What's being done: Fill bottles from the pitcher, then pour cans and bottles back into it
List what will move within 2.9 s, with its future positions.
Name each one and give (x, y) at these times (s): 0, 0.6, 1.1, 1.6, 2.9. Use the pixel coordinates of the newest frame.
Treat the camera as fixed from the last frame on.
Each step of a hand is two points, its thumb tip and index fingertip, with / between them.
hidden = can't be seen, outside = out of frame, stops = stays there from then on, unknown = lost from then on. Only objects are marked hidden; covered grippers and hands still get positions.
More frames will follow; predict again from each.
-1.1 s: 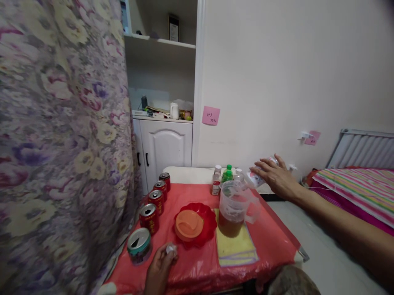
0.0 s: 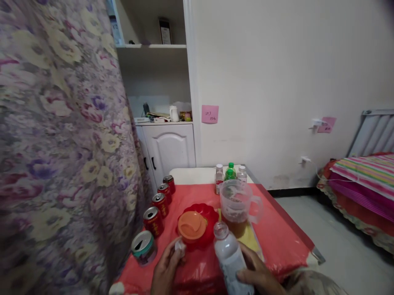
clear plastic bottle with white label: (232, 262) (229, 271) (226, 275) (225, 277) (225, 283)
white bottle cap: (179, 245) (209, 247) (207, 253) stops
left hand: (180, 247)/(182, 240) (215, 252)/(214, 234) (218, 255)/(214, 252) (213, 266)/(212, 238) (216, 258)/(216, 247)
right hand: (243, 279)/(226, 243) outside/(223, 252) outside/(222, 256) outside/(218, 259) outside/(218, 263)

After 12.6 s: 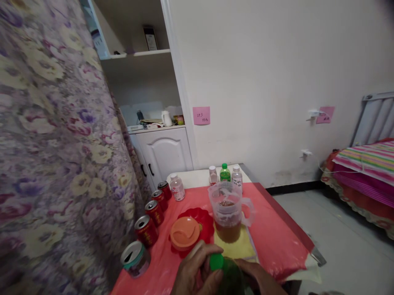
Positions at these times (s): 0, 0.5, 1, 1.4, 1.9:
green plastic bottle: (230, 279) (229, 281) (227, 284) (233, 276) (251, 259)
green bottle cap: (216, 262) (213, 264) (209, 263) (180, 240) (165, 254)
left hand: (219, 269)/(216, 253) (221, 271)/(217, 259) (222, 262)/(212, 268) (179, 242)/(180, 239) (167, 255)/(166, 253)
right hand: outside/(218, 269) outside/(216, 273) outside/(215, 276) outside/(232, 258) (260, 281)/(248, 241)

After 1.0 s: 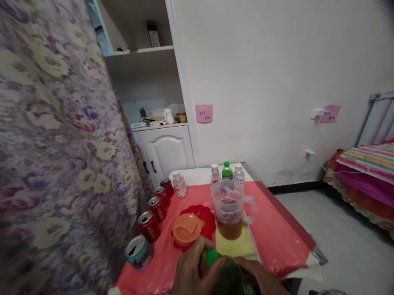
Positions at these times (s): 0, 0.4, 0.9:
green plastic bottle: (230, 278) (235, 271) (253, 256)
green bottle cap: (212, 258) (183, 235) (168, 248)
left hand: (224, 257)/(215, 263) (182, 237)/(183, 234) (170, 249)/(169, 247)
right hand: outside/(218, 270) outside/(234, 254) (262, 276)/(250, 238)

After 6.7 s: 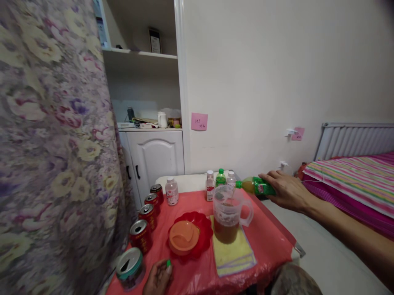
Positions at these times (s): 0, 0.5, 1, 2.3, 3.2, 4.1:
green plastic bottle: (259, 187) (258, 188) (259, 187) (263, 183) (263, 180) (259, 176)
right hand: (269, 191)/(260, 178) (269, 191)/(259, 179) (268, 191)/(258, 178) (272, 187)/(259, 175) (269, 182)/(256, 172) (264, 175)/(250, 169)

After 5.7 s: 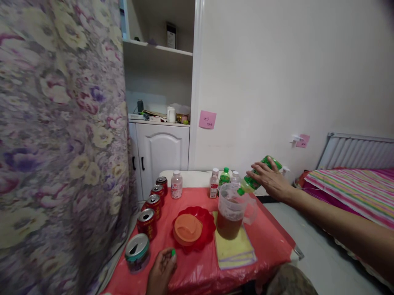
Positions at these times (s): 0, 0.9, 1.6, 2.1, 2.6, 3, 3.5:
green plastic bottle: (259, 175) (261, 177) (249, 231) (232, 263) (231, 268) (229, 271) (229, 272)
green bottle cap: (173, 252) (174, 251) (174, 251) (203, 237) (212, 244) (211, 247) (214, 250)
left hand: (178, 254)/(174, 252) (178, 253)/(173, 250) (179, 254)/(175, 251) (206, 238)/(204, 233) (220, 245)/(217, 245) (218, 250)/(217, 243) (216, 246)/(219, 247)
right hand: (262, 176)/(247, 173) (267, 177)/(251, 173) (254, 243)/(243, 211) (245, 283)/(224, 249) (236, 294)/(224, 254) outside/(223, 259) outside/(222, 261)

